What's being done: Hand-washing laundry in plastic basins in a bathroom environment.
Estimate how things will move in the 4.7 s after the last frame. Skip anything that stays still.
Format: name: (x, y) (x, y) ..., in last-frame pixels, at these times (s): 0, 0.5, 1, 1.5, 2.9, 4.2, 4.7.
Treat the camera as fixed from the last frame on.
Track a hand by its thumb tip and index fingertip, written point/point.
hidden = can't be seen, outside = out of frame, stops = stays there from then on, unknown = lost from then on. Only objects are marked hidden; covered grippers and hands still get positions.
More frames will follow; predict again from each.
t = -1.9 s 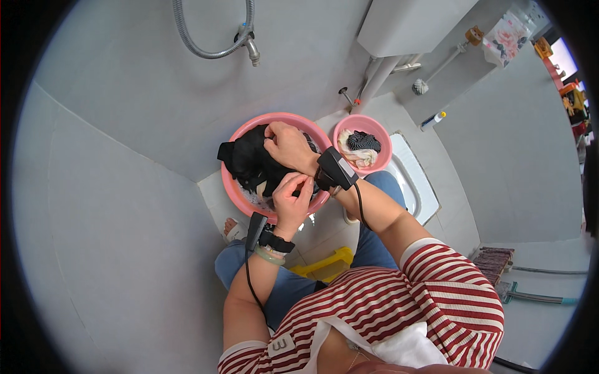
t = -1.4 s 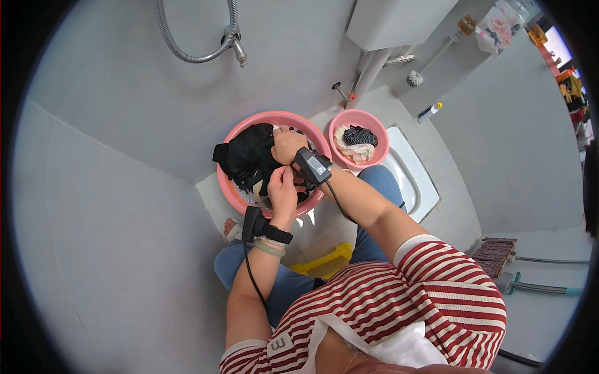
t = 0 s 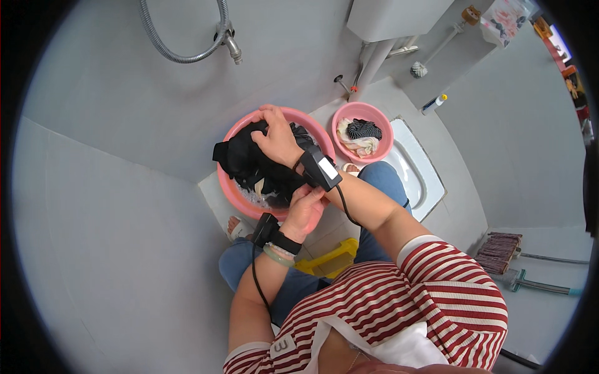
black garment with beige trim: (257, 159) (257, 159) (257, 159) (267, 163) (270, 159) (265, 157) (265, 169)
left hand: (318, 185)/(324, 175) (319, 187)/(331, 172) (313, 179)/(321, 171) (261, 180)/(254, 175) (250, 173)/(235, 155) (261, 160)/(265, 153) (272, 173)/(252, 167)
right hand: (257, 131)/(256, 117) (251, 125)/(249, 121) (255, 130)/(252, 118) (301, 160)/(294, 148) (299, 155)/(291, 143) (283, 173)/(275, 159) (298, 190)/(275, 168)

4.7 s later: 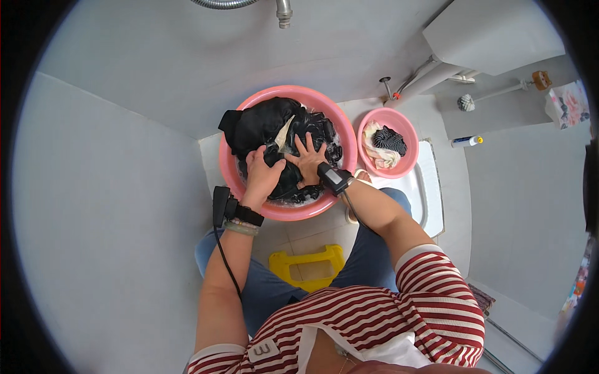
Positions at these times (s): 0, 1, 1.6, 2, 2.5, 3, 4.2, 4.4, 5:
left hand: (282, 162)/(262, 147) (281, 164)/(275, 159) (282, 161)/(270, 155) (263, 137)/(285, 135) (274, 166)/(264, 154) (276, 155)/(271, 158) (284, 171)/(263, 159) (283, 161)/(263, 158) (263, 144)/(270, 136)
right hand: (303, 185)/(286, 154) (315, 168)/(298, 145) (297, 162)/(291, 147) (283, 198)/(288, 179) (297, 173)/(291, 141) (297, 153)/(295, 142) (295, 176)/(295, 148) (291, 160)/(294, 144) (315, 140)/(315, 127)

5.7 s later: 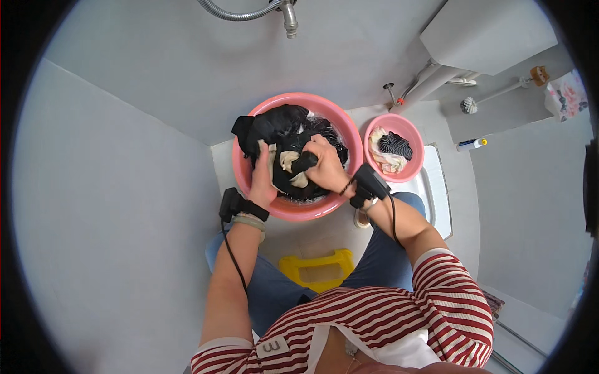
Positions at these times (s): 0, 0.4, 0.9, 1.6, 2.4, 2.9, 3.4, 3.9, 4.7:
left hand: (266, 145)/(280, 143) (281, 151)/(287, 143) (285, 187)/(275, 161) (264, 141)/(275, 136) (293, 170)/(286, 160) (256, 136)/(274, 131) (284, 173)/(272, 150) (285, 156)/(287, 149) (279, 156)/(280, 150)
right hand: (307, 166)/(304, 155) (307, 167)/(301, 156) (316, 184)/(299, 150) (289, 187)/(286, 171) (312, 173)/(299, 152) (287, 193)/(281, 175) (317, 166)/(306, 140) (300, 161)/(297, 144) (314, 151)/(309, 134)

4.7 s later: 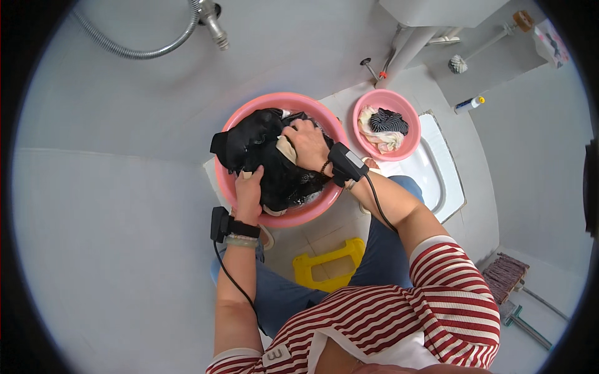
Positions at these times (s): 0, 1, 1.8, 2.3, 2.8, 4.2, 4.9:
black garment with beige trim: (273, 161) (257, 161) (271, 159) (258, 164) (271, 160) (272, 163) (263, 165)
left hand: (260, 166)/(260, 160) (249, 165)/(263, 159) (264, 168)/(269, 166) (249, 161)/(260, 150) (274, 176)/(260, 167) (272, 170)/(271, 164) (267, 169)/(268, 155)
right hand: (294, 153)/(285, 137) (267, 195)/(262, 180) (298, 168)/(283, 153) (270, 198)/(263, 179) (307, 183)/(284, 148) (295, 171)/(278, 155) (272, 183)/(260, 166)

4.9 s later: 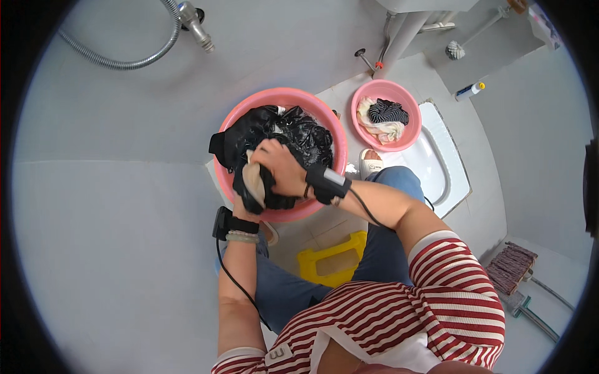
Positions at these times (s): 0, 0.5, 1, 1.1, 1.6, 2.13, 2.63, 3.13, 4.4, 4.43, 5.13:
black garment with beige trim: (257, 164) (268, 160) (246, 172) (244, 174) (264, 159) (261, 159) (265, 157) (272, 154) (258, 153) (259, 152) (261, 158)
left hand: (262, 167)/(262, 153) (260, 170)/(255, 165) (224, 162)/(243, 151) (224, 160)/(241, 150) (252, 170)/(249, 164) (240, 160)/(252, 154) (243, 157)/(249, 148) (244, 165)/(227, 156) (223, 166)/(217, 153) (229, 163)/(220, 152) (240, 156)/(247, 144)
right hand: (267, 181)/(253, 164) (297, 176)/(268, 156) (265, 197)/(247, 176) (265, 210)/(242, 189) (286, 161)/(266, 142) (273, 169)/(265, 149) (279, 137)/(277, 128) (318, 115)/(298, 114) (302, 135)/(289, 112) (301, 143)/(285, 121) (286, 153)/(277, 132)

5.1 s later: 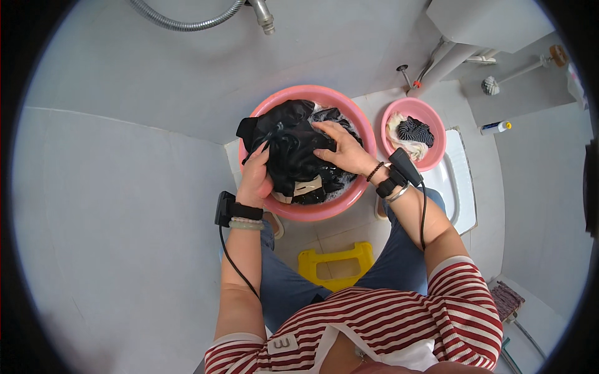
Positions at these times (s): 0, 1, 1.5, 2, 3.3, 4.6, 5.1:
black garment with beige trim: (292, 151) (299, 152) (288, 154) (282, 151) (293, 149) (183, 15) (286, 170)
left hand: (271, 145)/(280, 134) (267, 141)/(264, 130) (249, 133)/(256, 128) (220, 136)/(228, 133) (233, 139)/(237, 138) unknown
right hand: (318, 151)/(314, 129) (353, 98)/(326, 106) (324, 154)/(311, 137) (330, 141)/(332, 138) (348, 117)/(347, 107) unknown

